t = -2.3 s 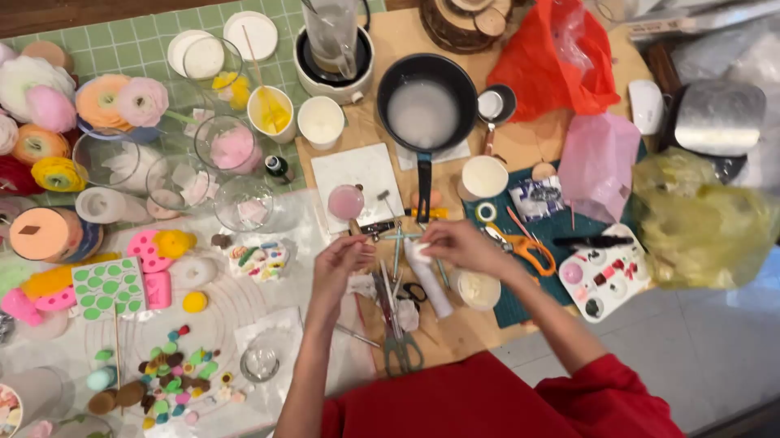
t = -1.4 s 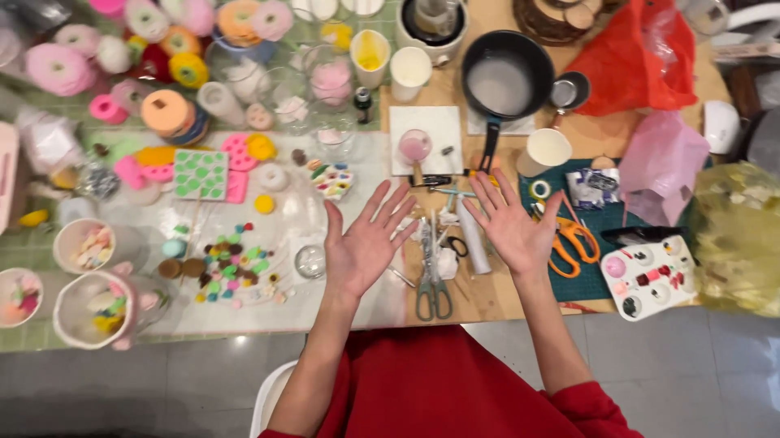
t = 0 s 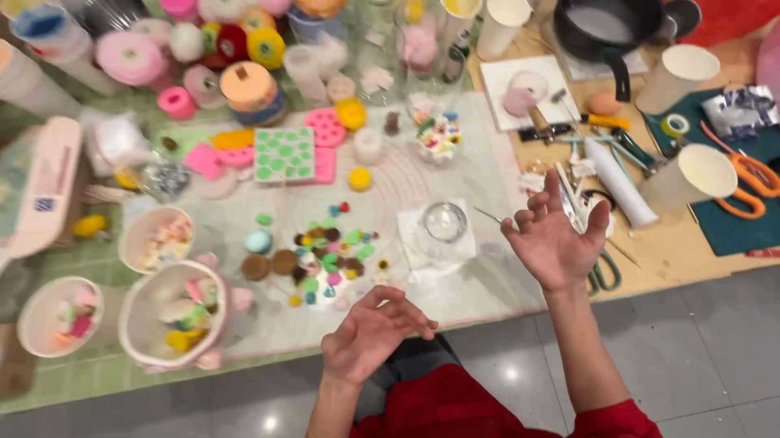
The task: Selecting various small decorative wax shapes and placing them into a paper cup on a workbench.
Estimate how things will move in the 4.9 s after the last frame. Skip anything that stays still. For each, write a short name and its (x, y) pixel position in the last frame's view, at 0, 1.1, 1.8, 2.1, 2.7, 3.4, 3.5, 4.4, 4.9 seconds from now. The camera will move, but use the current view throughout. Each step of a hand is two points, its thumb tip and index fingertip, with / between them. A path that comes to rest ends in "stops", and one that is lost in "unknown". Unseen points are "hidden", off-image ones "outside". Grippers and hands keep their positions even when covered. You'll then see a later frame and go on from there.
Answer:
decorated dessert candle in glass: (439, 135) (439, 135) (439, 135) (439, 135) (439, 135) (439, 135) (439, 135) (455, 121) (455, 123)
tiny wax decoration: hidden hidden hidden (392, 233) (526, 290) (551, 254) hidden hidden hidden
left hand: (346, 323)/(399, 294) (378, 278)/(386, 265) (389, 254)/(384, 246) (397, 248)/(392, 246) (532, 293)/(529, 298) (511, 277)/(509, 273) (466, 269)/(468, 258) (334, 284)/(327, 279) (332, 282)/(331, 280)
right hand: (610, 204)/(553, 179) (608, 285)/(578, 279) (601, 281)/(571, 273) (585, 282)/(557, 271) (528, 298)/(527, 274) (553, 260)/(551, 251) (586, 233)/(588, 222) (446, 158)/(495, 87) (443, 152)/(495, 92)

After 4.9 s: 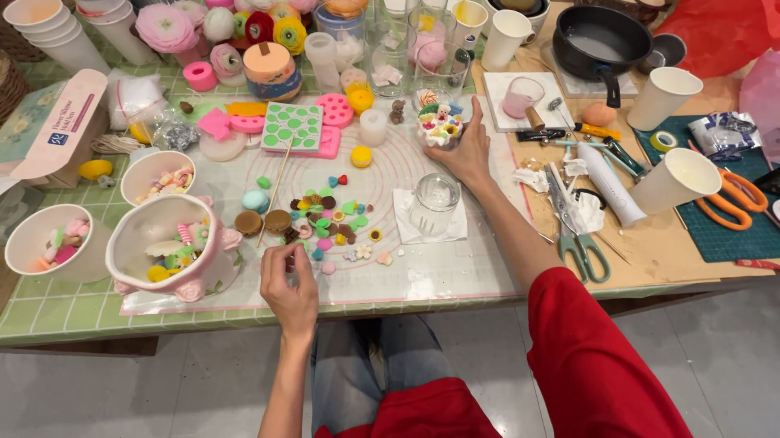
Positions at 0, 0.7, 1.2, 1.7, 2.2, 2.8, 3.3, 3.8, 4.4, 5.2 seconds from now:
thin metal craft tool: (507, 227) (507, 227) (507, 227) (507, 227) (507, 227) (507, 227) (502, 212) (554, 137) (519, 133) (499, 140)
tiny wax decoration: hidden (478, 127) (460, 119) (460, 118) hidden hidden hidden hidden hidden hidden
right hand: (427, 153)/(478, 97) (478, 142)/(477, 125) (464, 120)/(468, 118) (463, 118)/(469, 119) (433, 160)/(480, 97) (433, 155)/(476, 99) (507, 218)/(515, 213) (545, 148)/(548, 140) (513, 140)/(521, 134) (534, 186)/(537, 179)

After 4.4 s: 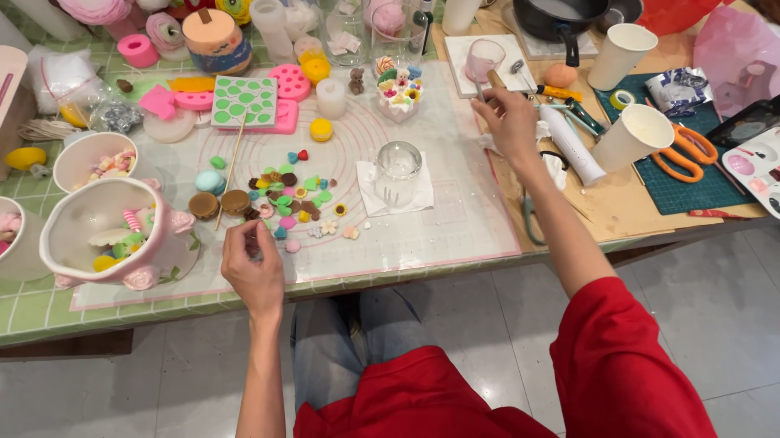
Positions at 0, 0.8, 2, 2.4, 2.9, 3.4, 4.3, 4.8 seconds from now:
thin metal craft tool: (481, 96) (461, 106) stops
crumpled white tissue: (486, 142) (493, 142) (446, 186) (451, 203) (508, 199) (342, 232) (466, 211) (469, 181)
left hand: (264, 226)/(259, 224) (266, 225)/(261, 224) (269, 226)/(266, 228) (270, 226)/(266, 226) (275, 228)/(270, 227) (342, 248)/(334, 237) (324, 241)/(320, 236) (322, 241)/(319, 236)
right hand: (476, 104)/(484, 98) (500, 151)/(502, 144) (460, 196)/(450, 190) (464, 215)/(454, 210) (511, 202)/(508, 198) (361, 238)/(348, 229) (468, 222)/(460, 217) (483, 188)/(475, 183)

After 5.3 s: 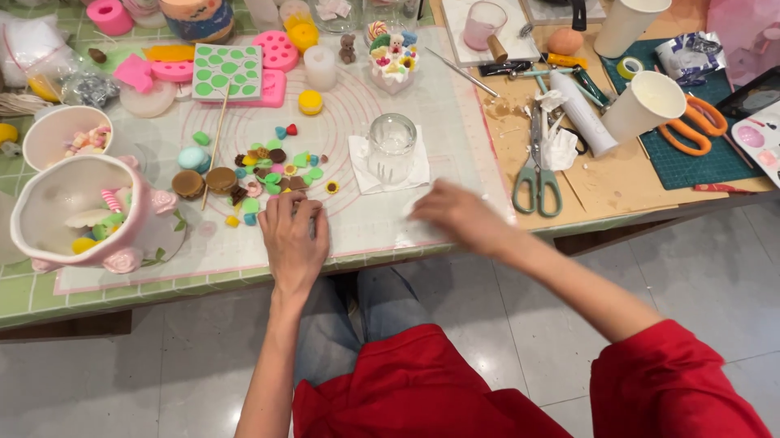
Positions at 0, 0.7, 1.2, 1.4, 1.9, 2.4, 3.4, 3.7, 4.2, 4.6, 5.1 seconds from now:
crumpled white tissue: (412, 212) (452, 219) (494, 157) (459, 195) (520, 136) (487, 129) (510, 123) stops
wooden skewer: (216, 145) (216, 145) (216, 145) (216, 145) (216, 145) (216, 145) (216, 145) (216, 145) (207, 119) hidden hidden
left hand: (322, 214)/(319, 208) (321, 214)/(318, 207) (320, 213)/(317, 209) (320, 213)/(316, 207) (320, 214)/(317, 207) (323, 211)/(317, 204) (289, 211)/(285, 192) (245, 186)/(233, 171) (232, 145)/(232, 141) (191, 107)/(185, 103) (197, 118)/(181, 105)
right hand: (436, 223)/(412, 215) (467, 229)/(453, 220) (499, 181)/(490, 174) (482, 200)/(467, 194) (534, 145)/(522, 141) (501, 140)/(493, 134) (462, 163)/(460, 151) (434, 190)/(442, 158) (419, 201)/(425, 179) (417, 204)/(420, 185) (416, 202)/(417, 189)

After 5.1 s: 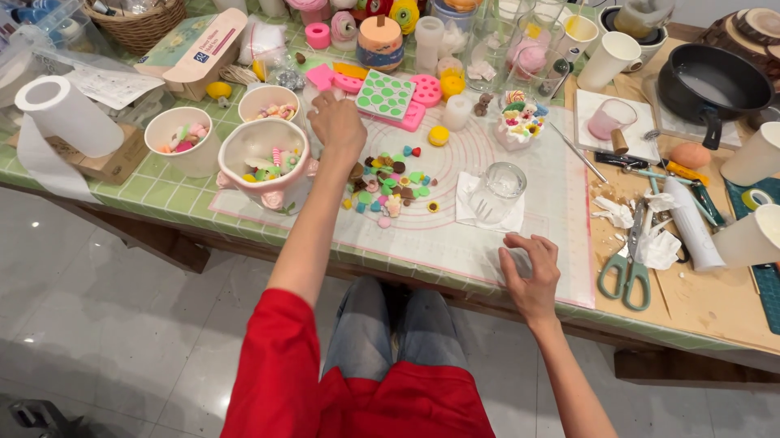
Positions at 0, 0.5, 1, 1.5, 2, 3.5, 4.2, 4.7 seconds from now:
left hand: (346, 125)/(339, 113) (235, 106)/(221, 90) (116, 115)/(74, 89) (274, 49)/(268, 9) outside outside outside outside
right hand: (504, 250)/(509, 238) (504, 248)/(504, 246) (513, 245)/(517, 233) (399, 218)/(398, 191) (369, 138)/(366, 129) (345, 26)/(351, 29) (358, 19)/(361, 16) outside

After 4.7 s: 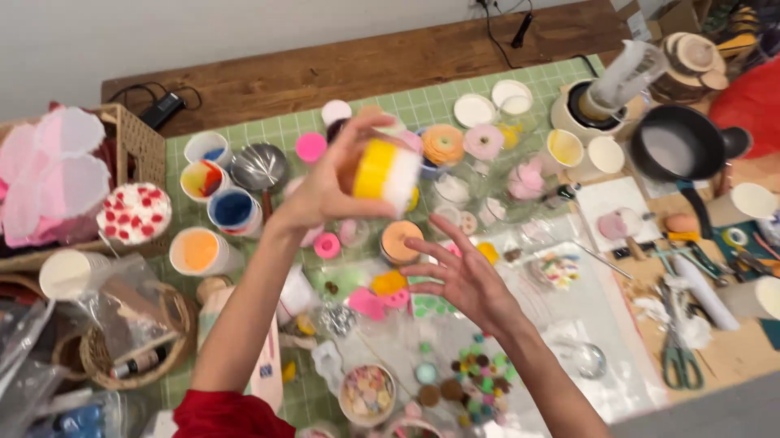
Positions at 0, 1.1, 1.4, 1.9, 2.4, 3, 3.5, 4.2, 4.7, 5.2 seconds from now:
jar with yellow lid: (385, 174) outside (600, 433) (535, 399) (355, 196) (275, 115) (264, 131) stops
jar with pale pink lid: (336, 113) (336, 113) (336, 113) (336, 113) (336, 113) (336, 113) (336, 113) (318, 97) (318, 104) (319, 83)
left hand: (390, 209)/(390, 118) outside/(676, 419) outside/(652, 414) outside/(557, 377) (362, 228)/(355, 173) (291, 128)/(265, 105) (301, 102)/(274, 90) (335, 119)/(322, 103) (333, 126)/(322, 110) (329, 99)/(309, 84)
right hand: (470, 251)/(432, 217) outside/(556, 377) (604, 428)/(546, 372) (542, 378)/(479, 347) (503, 267)/(471, 256) (448, 232)/(434, 229) (434, 230)/(419, 228) (432, 223)/(417, 224) (438, 230)/(424, 230) (442, 227)/(427, 226)

